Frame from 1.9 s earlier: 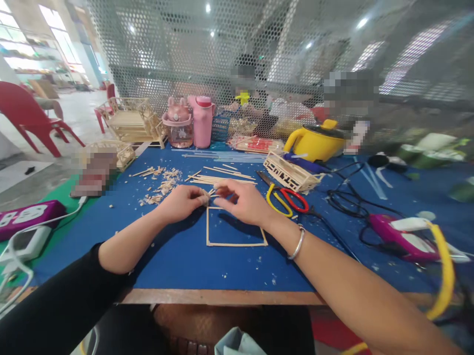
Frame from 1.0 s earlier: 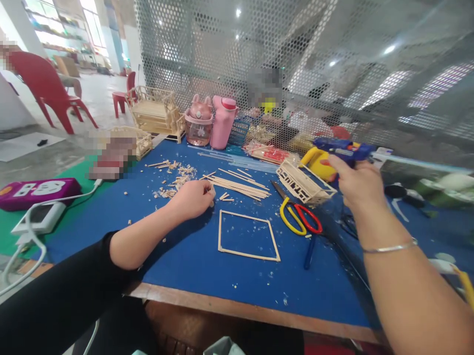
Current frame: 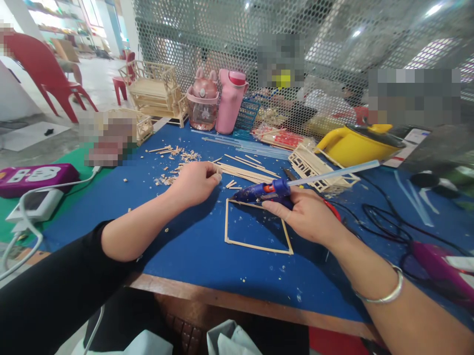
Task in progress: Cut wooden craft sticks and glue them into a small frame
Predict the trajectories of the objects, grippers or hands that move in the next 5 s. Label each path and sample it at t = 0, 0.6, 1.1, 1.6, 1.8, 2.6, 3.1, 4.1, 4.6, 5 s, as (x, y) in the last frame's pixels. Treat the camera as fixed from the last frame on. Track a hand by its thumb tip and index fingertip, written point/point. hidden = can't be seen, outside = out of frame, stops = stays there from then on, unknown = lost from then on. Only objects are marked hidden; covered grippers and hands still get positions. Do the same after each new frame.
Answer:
blue hot glue gun: (267, 191) (266, 192) (348, 155) (350, 167) stops
left hand: (220, 176)/(220, 180) (219, 175)/(220, 178) (222, 177)/(224, 178) (228, 180)/(229, 175) (229, 183)/(229, 149) (215, 186)/(219, 156) (230, 210)/(211, 211) (228, 210)/(216, 209) stops
right hand: (264, 201)/(262, 195) (264, 201)/(261, 195) (330, 165)/(326, 174) (362, 154)/(358, 142) (293, 161)/(283, 153) (235, 187)/(234, 190) (235, 189)/(233, 193) (232, 192)/(231, 196) (232, 193)/(226, 190) (230, 193)/(225, 195)

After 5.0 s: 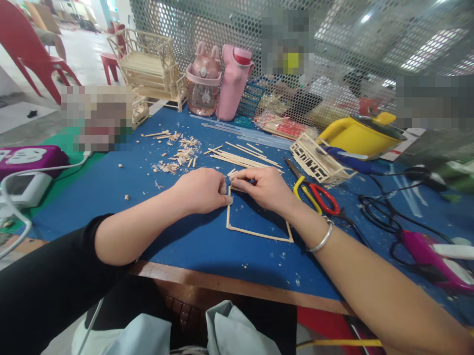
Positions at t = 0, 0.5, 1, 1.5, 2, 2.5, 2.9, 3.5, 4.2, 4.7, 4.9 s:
rectangular wooden stick frame: (258, 214) (259, 213) (259, 213) (247, 223) (245, 220) (224, 219) stops
short wooden stick piece: (230, 184) (230, 184) (233, 182) (242, 179) (244, 178) (251, 188) stops
left hand: (231, 198)/(220, 197) (231, 198)/(220, 197) (220, 182)/(217, 185) (228, 157)/(225, 158) (229, 189)/(227, 191) (230, 184)/(231, 192) (231, 184)/(232, 190) (230, 185)/(231, 190) (250, 199)/(241, 190) stops
right hand: (233, 182)/(227, 183) (231, 181)/(227, 183) (260, 181)/(257, 177) (262, 210)/(270, 216) (251, 187)/(247, 175) (256, 194)/(252, 186) (252, 185)/(247, 186) stops

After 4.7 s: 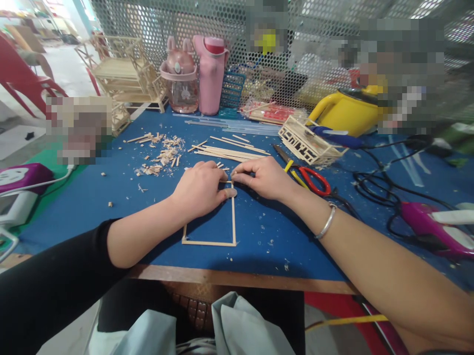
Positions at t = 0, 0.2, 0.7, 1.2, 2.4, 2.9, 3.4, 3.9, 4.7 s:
blue hot glue gun: (337, 138) (337, 138) (337, 138) (337, 138) (337, 138) (338, 133) (339, 129) (380, 143) (295, 217)
rectangular wooden stick frame: (210, 212) (210, 212) (210, 212) (214, 212) (215, 209) (216, 200) stops
short wooden stick piece: (233, 180) (233, 180) (234, 178) (237, 175) (237, 174) (233, 170) stops
left hand: (234, 191)/(226, 182) (235, 191)/(225, 182) (234, 191)/(225, 183) (214, 179)/(218, 183) (223, 166)/(223, 171) (206, 151)/(211, 147) (202, 155)/(205, 164) (209, 177)/(203, 175) (210, 162)/(203, 167)
right hand: (232, 176)/(232, 181) (232, 176)/(232, 181) (236, 174)/(234, 168) (256, 153)/(254, 169) (259, 156)/(257, 165) unknown

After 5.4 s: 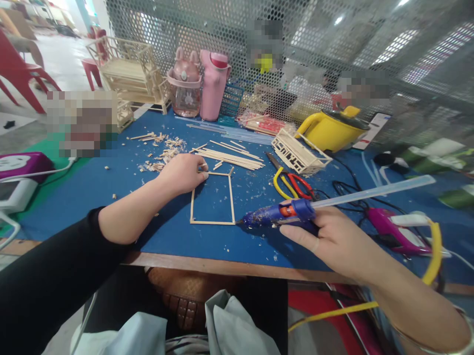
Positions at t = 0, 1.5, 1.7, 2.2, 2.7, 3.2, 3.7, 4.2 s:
blue hot glue gun: (283, 214) (335, 140) (322, 135) (321, 149) stops
short wooden stick piece: hidden hidden hidden hidden (245, 193) (249, 212) (243, 215) (243, 216)
left hand: (206, 174)/(205, 172) (204, 160)/(205, 161) (205, 157)/(212, 158) (229, 171)/(234, 144) (239, 195)/(254, 162) (224, 225)/(218, 221) stops
right hand: (280, 225)/(271, 220) (337, 145)/(330, 138) (329, 141)/(322, 140) (358, 128)/(369, 107) (245, 195)/(240, 194) (250, 211)/(246, 213) (246, 214)/(241, 216) (244, 216)/(240, 218)

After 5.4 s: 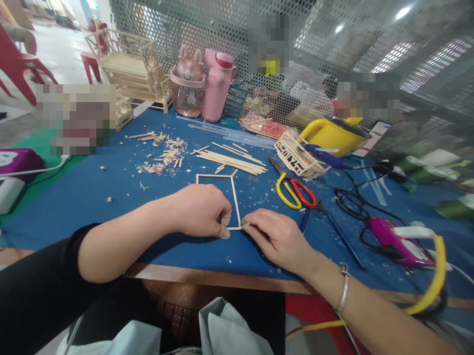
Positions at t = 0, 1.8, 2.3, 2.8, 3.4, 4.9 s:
rectangular wooden stick frame: (218, 203) hidden hidden (220, 198) (213, 199) (229, 217)
short wooden stick piece: (235, 174) hidden hidden (243, 168) (222, 166) hidden
short wooden stick piece: (245, 226) hidden (248, 222) (247, 225) (241, 211) (254, 194)
right hand: (246, 227)/(240, 227) (265, 225)/(255, 208) (248, 222)/(244, 216) (246, 224)/(246, 227) (266, 208)/(257, 198) (252, 191)/(250, 193)

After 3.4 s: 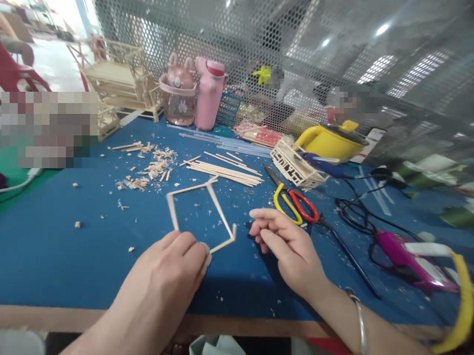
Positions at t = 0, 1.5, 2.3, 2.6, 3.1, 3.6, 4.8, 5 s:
rectangular wooden stick frame: (201, 219) (221, 240) stops
short wooden stick piece: (213, 179) hidden (189, 198) stops
short wooden stick piece: (234, 232) (249, 211) stops
left hand: (204, 254)/(204, 265) (226, 210)/(226, 218) (232, 210)/(237, 215) (233, 211)/(237, 216) (229, 173)/(239, 153) (170, 141)/(166, 121) (186, 160)/(185, 145) (186, 161)/(185, 146)
right hand: (263, 228)/(251, 216) (246, 207)/(244, 209) (253, 208)/(245, 210) (257, 206)/(249, 197) (281, 196)/(268, 191) (266, 213)/(260, 211) (268, 206)/(251, 200) (267, 207)/(249, 205)

